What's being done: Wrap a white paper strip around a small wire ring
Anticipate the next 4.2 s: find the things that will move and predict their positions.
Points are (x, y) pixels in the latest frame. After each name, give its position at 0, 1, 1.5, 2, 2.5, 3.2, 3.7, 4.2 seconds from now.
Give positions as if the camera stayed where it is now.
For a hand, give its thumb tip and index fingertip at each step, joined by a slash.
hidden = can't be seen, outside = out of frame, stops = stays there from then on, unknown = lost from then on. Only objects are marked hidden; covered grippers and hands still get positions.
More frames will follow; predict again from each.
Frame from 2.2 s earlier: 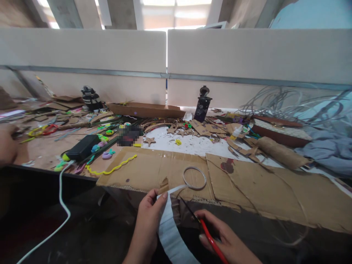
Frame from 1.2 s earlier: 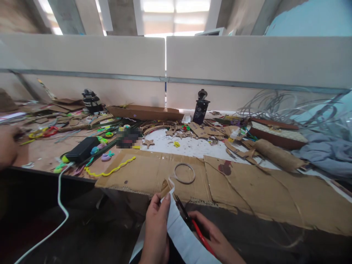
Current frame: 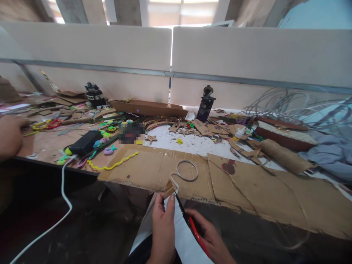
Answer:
red and yellow handled scissors: (191, 223) (191, 225) (191, 224) (199, 225) (206, 233) (209, 233) (211, 238) (243, 183)
white paper strip with cardboard tip: (183, 235) (184, 238) (184, 236) (172, 233) (172, 234) (178, 233) (178, 232) (176, 223)
left hand: (175, 194)/(171, 196) (175, 196)/(172, 199) (175, 196)/(172, 200) (167, 193)/(160, 191) (169, 196)/(164, 193) (176, 201)/(175, 197) stops
right hand: (188, 229)/(179, 215) (187, 232)/(178, 216) (186, 232)/(178, 217) (198, 236)/(187, 219) (214, 248)/(199, 226) (216, 244)/(198, 232) (218, 250)/(200, 237) (251, 186)/(243, 174)

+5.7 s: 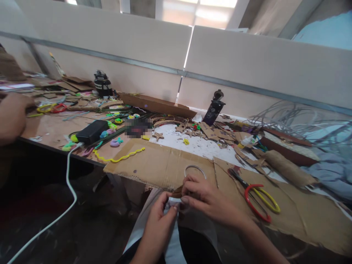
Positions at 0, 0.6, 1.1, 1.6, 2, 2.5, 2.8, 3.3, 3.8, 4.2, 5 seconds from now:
left hand: (180, 204)/(180, 202) (184, 204)/(185, 202) (184, 202)/(186, 199) (183, 201)/(186, 198) (183, 198)/(186, 201) (183, 198)/(186, 202) (183, 198)/(185, 202) (183, 198)/(185, 203) (181, 197)/(185, 197) (184, 198)/(187, 201) (182, 197)/(182, 208)

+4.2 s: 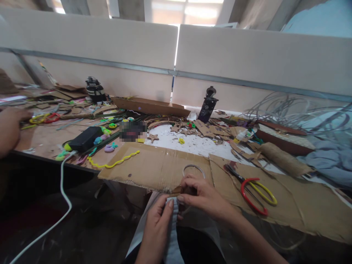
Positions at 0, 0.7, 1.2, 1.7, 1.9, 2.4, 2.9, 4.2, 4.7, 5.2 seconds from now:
red and yellow handled scissors: (247, 185) (247, 185) (243, 182) (243, 185) (245, 185) (246, 185) (257, 184) (210, 233) stops
white paper strip with cardboard tip: (173, 232) (173, 233) (167, 229) (172, 230) (173, 228) (174, 220) (174, 221) (195, 238) (197, 241) (197, 242)
left hand: (178, 199)/(181, 202) (176, 198)/(177, 209) (172, 188)/(168, 195) (176, 193)/(169, 196) (176, 195)/(169, 195) (177, 197)/(172, 198) (178, 199)/(174, 201) (184, 201)/(178, 205) (189, 206)/(181, 210) (188, 205)/(181, 210)
right hand: (179, 196)/(181, 199) (180, 197)/(185, 203) (239, 182)/(234, 177) (253, 192)/(243, 180) (253, 191)/(243, 179) (258, 195)/(248, 178) (263, 189)/(258, 178) (207, 244)/(198, 222) (207, 238)/(198, 222) (206, 240)/(198, 222)

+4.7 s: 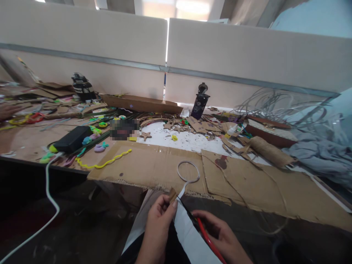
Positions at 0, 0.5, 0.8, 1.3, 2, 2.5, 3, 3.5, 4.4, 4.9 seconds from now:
red and yellow handled scissors: (201, 227) (200, 226) (200, 226) (199, 227) (200, 225) (207, 227) (236, 180) stops
white paper strip with cardboard tip: (188, 235) (188, 235) (188, 235) (187, 235) (183, 232) (169, 232) (169, 232) (162, 232) (170, 231) (170, 231)
left hand: (180, 201)/(173, 206) (179, 201)/(173, 206) (179, 201)/(174, 207) (179, 201)/(174, 209) (174, 198)/(170, 198) (171, 197)/(166, 195) (170, 200)/(168, 193) (169, 197)/(163, 194) (175, 196)/(178, 194) (176, 197)/(180, 194)
right hand: (198, 231)/(190, 216) (197, 233)/(190, 216) (198, 235)/(190, 218) (199, 234)/(189, 217) (196, 235)/(189, 216) (209, 242)/(195, 218) (242, 184)/(238, 174) (190, 191)/(185, 191) (181, 190)/(182, 196) (182, 190)/(183, 195)

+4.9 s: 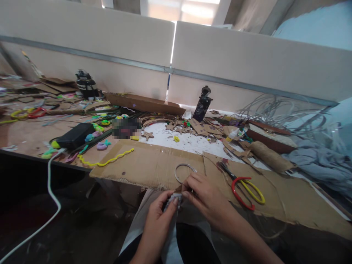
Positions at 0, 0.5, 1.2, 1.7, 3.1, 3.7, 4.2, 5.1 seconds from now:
red and yellow handled scissors: (238, 184) (238, 184) (238, 184) (238, 184) (238, 184) (236, 183) (238, 183) (269, 204)
white paper strip with cardboard tip: (172, 232) (173, 231) (174, 230) (174, 230) (172, 229) (172, 232) (173, 223) (179, 224)
left hand: (179, 198)/(183, 195) (181, 197)/(183, 197) (179, 194)/(182, 196) (178, 193)/(181, 194) (176, 190)/(172, 197) (178, 191)/(174, 196) (174, 188)/(166, 188) (179, 192)/(170, 192)
right hand: (185, 191)/(186, 196) (185, 191)/(185, 195) (185, 191)/(185, 195) (186, 191)/(185, 194) (199, 181)/(193, 178) (244, 190)/(239, 178) (247, 193)/(241, 176) (255, 204)/(242, 187)

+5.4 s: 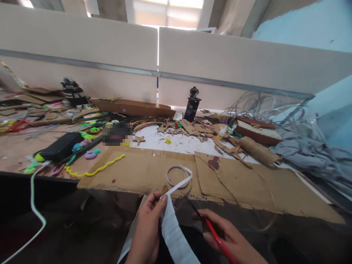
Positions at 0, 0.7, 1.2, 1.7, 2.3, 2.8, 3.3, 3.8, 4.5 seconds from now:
red and yellow handled scissors: (210, 227) (195, 225) (194, 226) (193, 228) (192, 228) (214, 216) (223, 213) (216, 171) (217, 179)
white paper strip with cardboard tip: (173, 234) (179, 236) (181, 236) (181, 236) (172, 234) (171, 235) (167, 235) (165, 237) (165, 239)
left hand: (170, 196)/(164, 198) (176, 200)/(170, 202) (175, 201)/(170, 205) (175, 200)/(171, 205) (165, 198)/(161, 201) (164, 199)/(162, 199) (165, 199)/(163, 199) (164, 196)/(162, 197) (170, 199)/(170, 200)
right hand: (202, 235)/(195, 214) (186, 230)/(179, 218) (186, 229)/(178, 218) (186, 232)/(177, 217) (187, 246)/(177, 228) (216, 234)/(204, 205) (223, 226)/(211, 200) (208, 187)/(202, 182) (180, 194)/(182, 199)

